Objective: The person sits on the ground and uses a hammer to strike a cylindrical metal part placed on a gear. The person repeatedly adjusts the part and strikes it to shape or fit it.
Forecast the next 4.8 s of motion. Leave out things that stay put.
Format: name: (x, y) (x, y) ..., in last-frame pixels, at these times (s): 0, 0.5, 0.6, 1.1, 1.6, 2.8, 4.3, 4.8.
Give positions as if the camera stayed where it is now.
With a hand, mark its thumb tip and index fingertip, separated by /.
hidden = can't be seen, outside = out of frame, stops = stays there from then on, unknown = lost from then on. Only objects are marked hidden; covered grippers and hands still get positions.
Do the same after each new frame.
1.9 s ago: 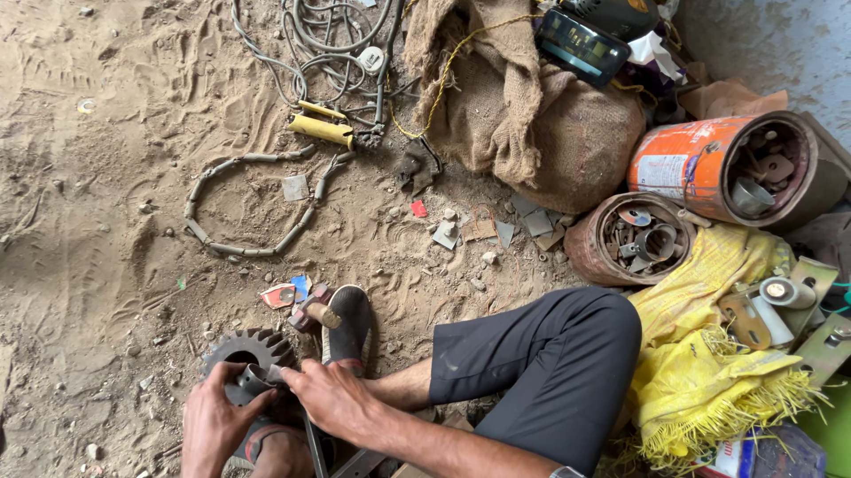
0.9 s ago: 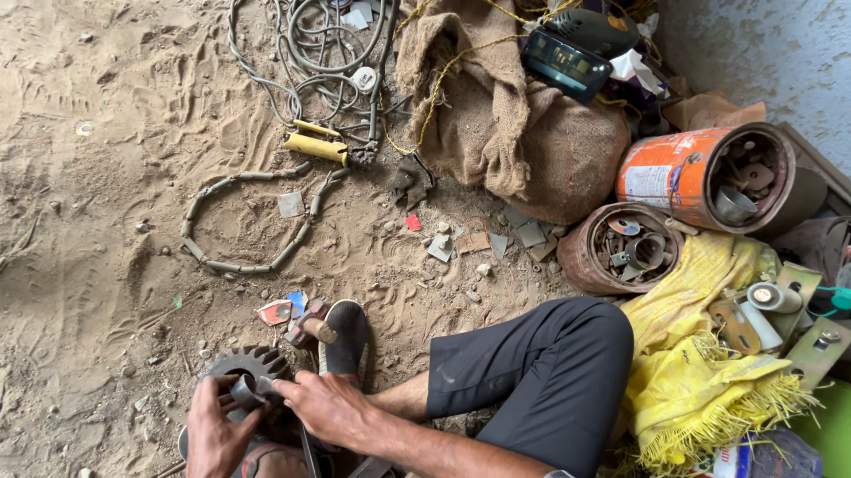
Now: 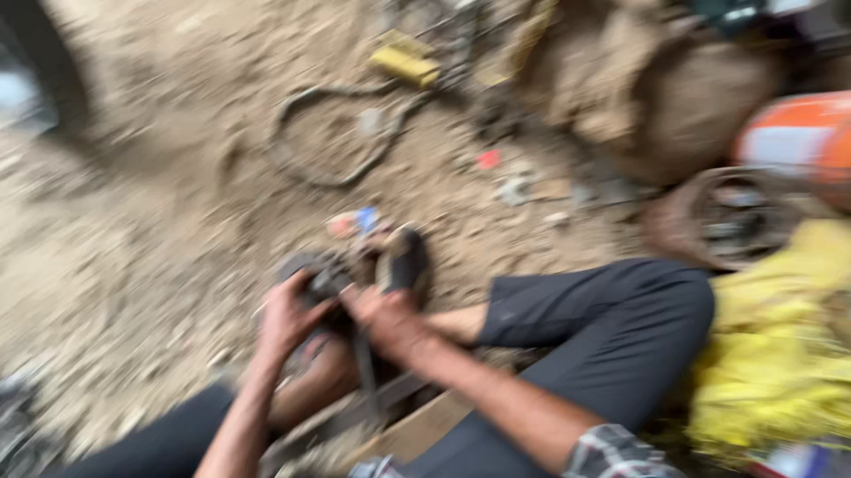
left hand: (336, 302)/(322, 274) (337, 306)/(316, 277) (337, 304)/(317, 276) (337, 303)/(318, 276) (329, 305)/(307, 279) (332, 306)/(310, 277) (339, 319)/(316, 291) (342, 312)/(319, 283)
right hand: (374, 313)/(354, 295) (355, 304)/(346, 287) (358, 305)/(351, 286) (362, 304)/(348, 284) (361, 310)/(335, 286) (360, 306)/(347, 284) (377, 316)/(352, 291) (374, 314)/(351, 290)

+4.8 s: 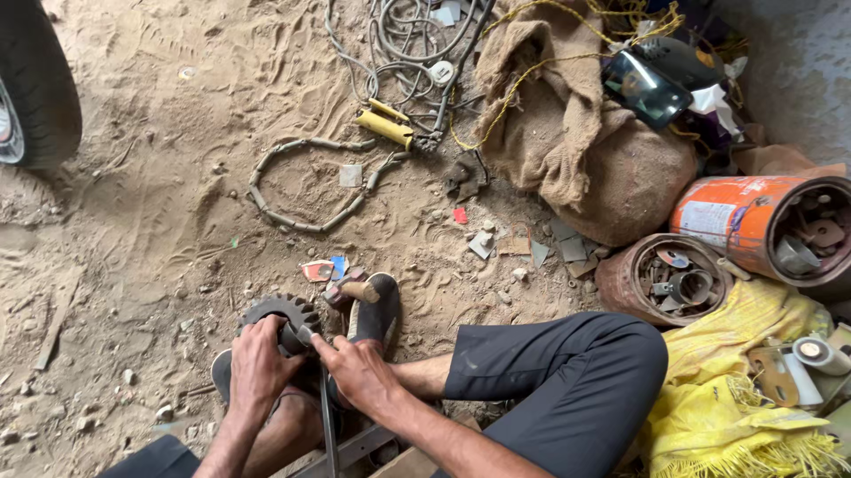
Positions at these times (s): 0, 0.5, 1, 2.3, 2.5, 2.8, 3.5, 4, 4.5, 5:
short cylindrical metal sleeve: (291, 340) (288, 339) (293, 336) (280, 337) (278, 333) (277, 334) (280, 331) (283, 333) (280, 335) (264, 330)
flat metal file: (308, 336) (306, 334) (310, 333) (297, 335) (294, 332) (293, 332) (296, 328) (301, 330) (297, 330) (284, 317)
left hand: (306, 355)/(283, 324) (305, 355)/(285, 320) (303, 349)/(280, 317) (293, 350)/(269, 321) (293, 348)/(269, 320) (295, 347)/(273, 321) (294, 342)/(272, 317) (298, 348)/(275, 318) (298, 352)/(275, 321) (277, 337)/(247, 314)
right hand: (340, 356)/(317, 332) (345, 354)/(319, 327) (335, 350)/(322, 328) (320, 351)/(306, 329) (330, 351)/(303, 327) (333, 351)/(302, 326) (322, 347)/(304, 321) (333, 348)/(312, 326) (345, 354)/(308, 329) (314, 342)/(297, 315)

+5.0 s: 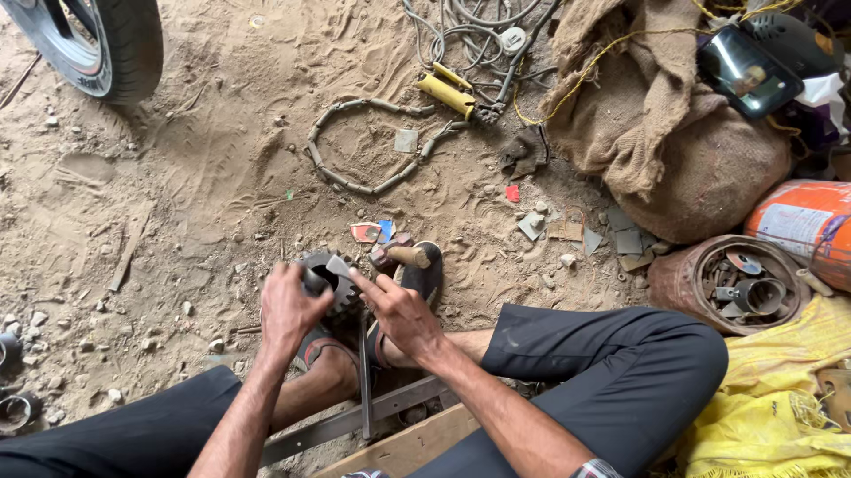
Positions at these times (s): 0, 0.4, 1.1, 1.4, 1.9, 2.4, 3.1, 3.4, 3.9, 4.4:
short cylindrical metal sleeve: (316, 281) (276, 284) (274, 278) (272, 275) (286, 268) (312, 250) (337, 257) (337, 261) (318, 269) (327, 287)
flat metal file: (340, 268) (342, 274) (343, 283) (341, 298) (342, 309) (339, 303) (350, 303) (346, 307) (355, 291) (354, 288)
left hand: (328, 290)/(302, 265) (267, 259)/(274, 273) (269, 258)/(269, 263) (269, 253)/(266, 263) (272, 249)/(275, 255) (305, 250)/(304, 232) (350, 285)/(343, 233) (347, 289)/(337, 235) (335, 285)/(323, 241) (335, 307)/(323, 269)
right hand: (364, 296)/(352, 268) (358, 297)/(349, 275) (362, 299)/(352, 281) (359, 314)/(344, 300) (356, 319)/(345, 309) (353, 314)/(344, 302) (360, 319)/(362, 302) (356, 321)/(358, 306) (370, 304)/(364, 290) (379, 303)/(361, 288)

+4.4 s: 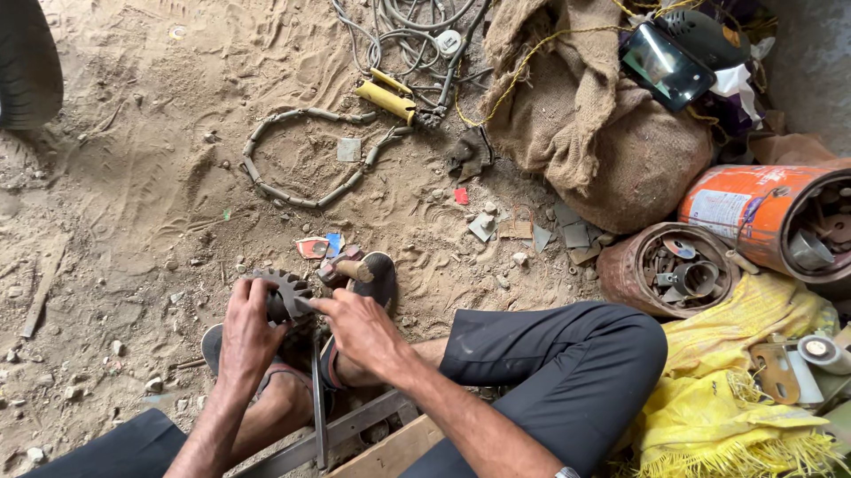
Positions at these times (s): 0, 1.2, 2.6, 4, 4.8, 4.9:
flat metal file: (304, 304) (296, 309) (290, 304) stops
right hand: (333, 317)/(313, 303) (326, 311)/(307, 295) (329, 322)/(298, 299) stops

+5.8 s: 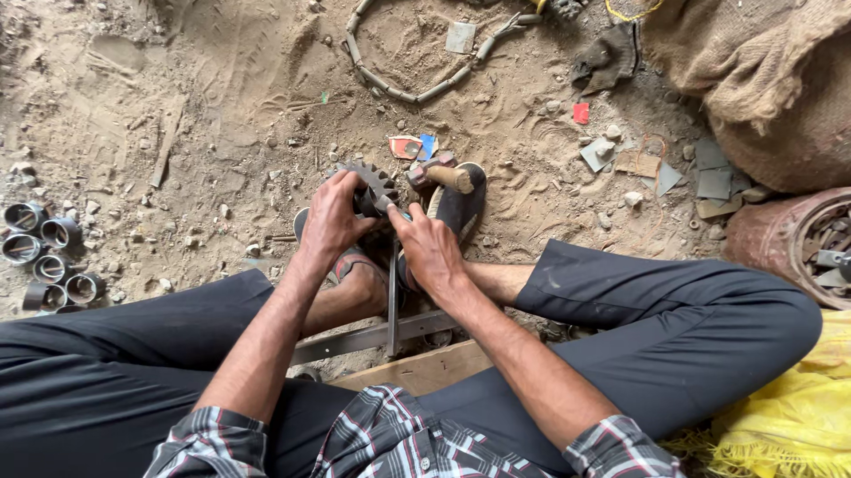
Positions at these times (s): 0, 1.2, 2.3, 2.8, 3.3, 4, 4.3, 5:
left hand: (372, 219)/(359, 188) (387, 222)/(376, 191) (388, 228)/(377, 184) (387, 225)/(374, 193) stops

